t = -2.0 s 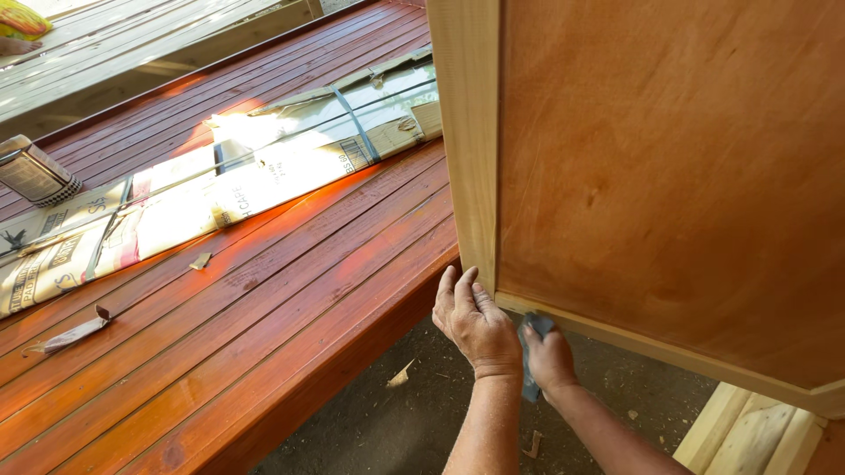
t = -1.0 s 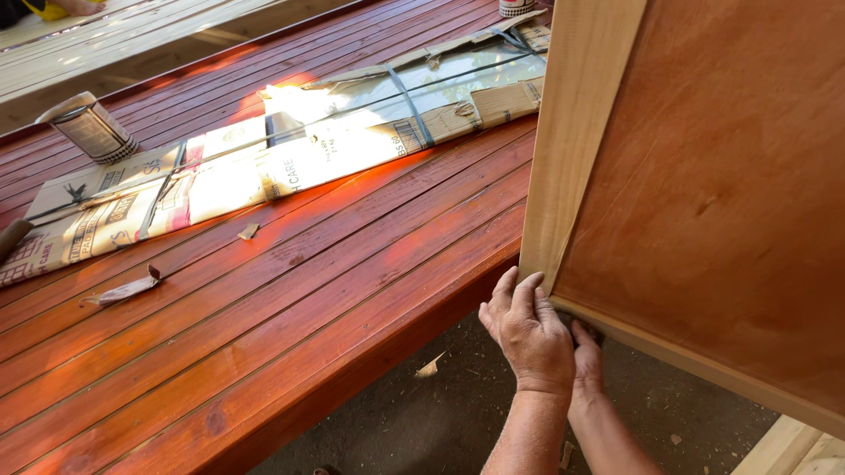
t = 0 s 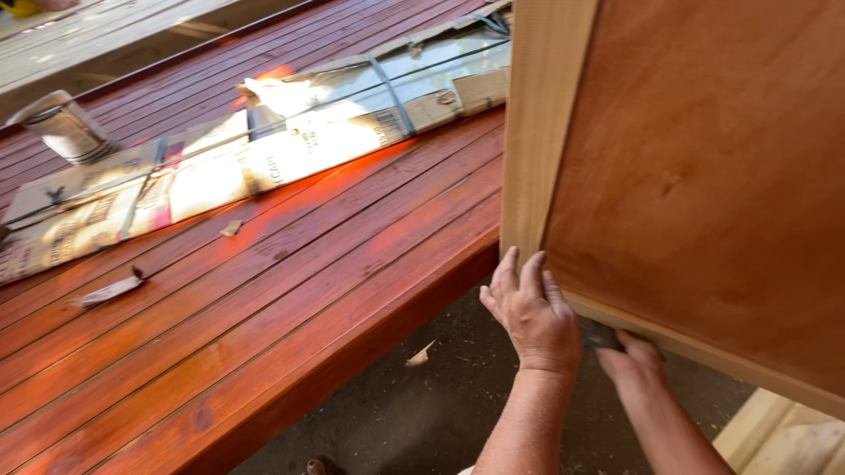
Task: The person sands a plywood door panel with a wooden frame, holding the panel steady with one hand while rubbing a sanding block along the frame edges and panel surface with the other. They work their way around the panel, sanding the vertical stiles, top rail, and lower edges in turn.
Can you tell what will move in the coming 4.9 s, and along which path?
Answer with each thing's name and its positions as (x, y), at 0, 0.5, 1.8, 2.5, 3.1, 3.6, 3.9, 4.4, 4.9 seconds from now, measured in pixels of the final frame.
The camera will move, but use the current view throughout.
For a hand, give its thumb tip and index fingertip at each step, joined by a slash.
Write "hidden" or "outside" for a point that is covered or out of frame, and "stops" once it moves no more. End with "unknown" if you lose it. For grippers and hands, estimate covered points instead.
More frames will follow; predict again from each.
dark folded sandpaper: (601, 336) hidden (709, 385) (677, 367) (803, 422) (810, 426) (650, 357) (765, 405) (644, 354)
left hand: (548, 272)/(542, 255) (535, 275)/(533, 259) (585, 265)/(562, 238) (580, 273)/(573, 253) (642, 277)/(640, 256) (647, 274)/(648, 247) (608, 273)/(609, 247) (619, 274)/(622, 250) (578, 291)/(579, 268)
right hand: (610, 303)/(598, 284) (548, 282)/(525, 269) (719, 370)/(719, 350) (689, 343)/(673, 329) (811, 377)/(798, 368) (844, 391)/(834, 378) (662, 321)/(650, 310) (775, 369)/(761, 362) (552, 308)/(540, 292)

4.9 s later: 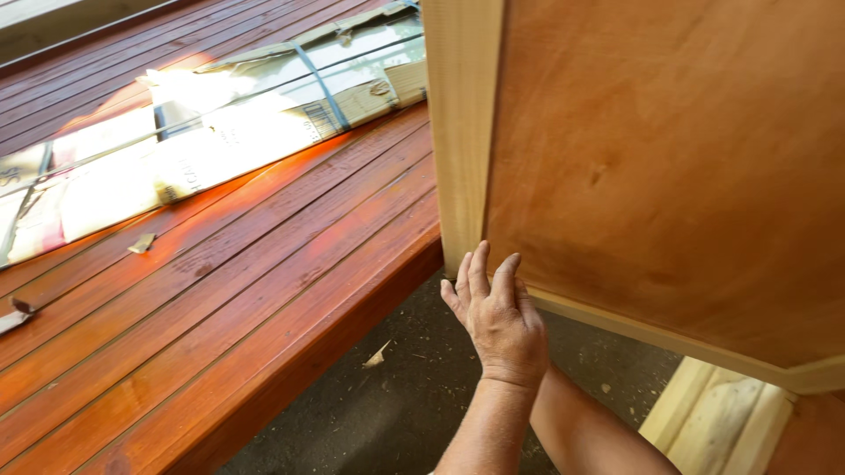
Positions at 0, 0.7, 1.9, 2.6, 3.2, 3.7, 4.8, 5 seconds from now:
dark folded sandpaper: (588, 332) (462, 290) (452, 280) (456, 293) (461, 298) (478, 306) (603, 338) (675, 370)
left hand: (521, 279)/(521, 257) (547, 282)/(534, 247) (574, 292)/(545, 244) (577, 285)/(552, 245) (584, 285)/(550, 251) (592, 283)/(559, 249) (583, 276)/(579, 253) (634, 285)/(632, 259)
right hand: (501, 297)/(488, 281) (484, 312)/(495, 282) (498, 295)/(494, 263) (471, 314)/(480, 288) (469, 325)/(482, 288) (484, 311)/(489, 285) (560, 316)/(548, 318) (667, 349)/(669, 338)

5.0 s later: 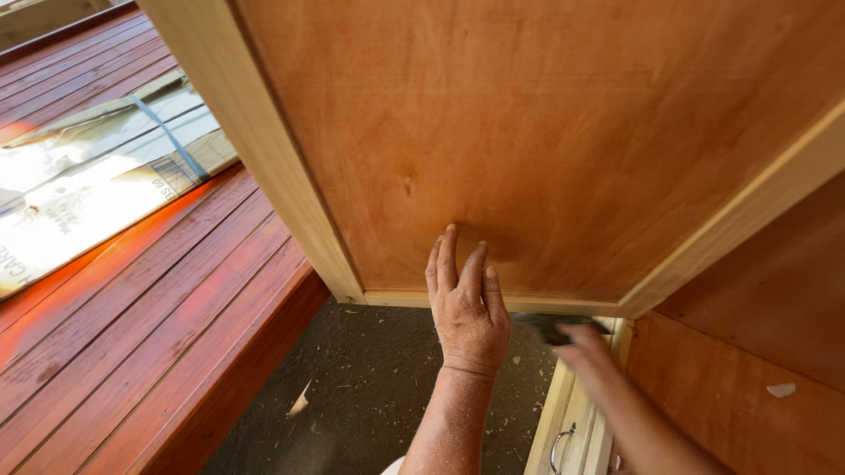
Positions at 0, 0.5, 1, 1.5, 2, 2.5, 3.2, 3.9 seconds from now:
dark folded sandpaper: (557, 327) (584, 328) (581, 325) (578, 323) (359, 311) (554, 319) hidden hidden
left hand: (485, 266)/(481, 244) (494, 265)/(491, 244) (468, 270)/(467, 251) (481, 269)/(479, 249) (425, 273)/(420, 257) (450, 255)/(407, 223) (414, 284)/(374, 251) (387, 288)/(351, 259)
right hand: (547, 311)/(547, 301) (588, 300)/(578, 293) (456, 279)/(434, 274) (596, 286)/(577, 281) (434, 268)/(408, 260) (556, 283)/(543, 271) (456, 279)/(434, 276) (394, 281)/(363, 285)

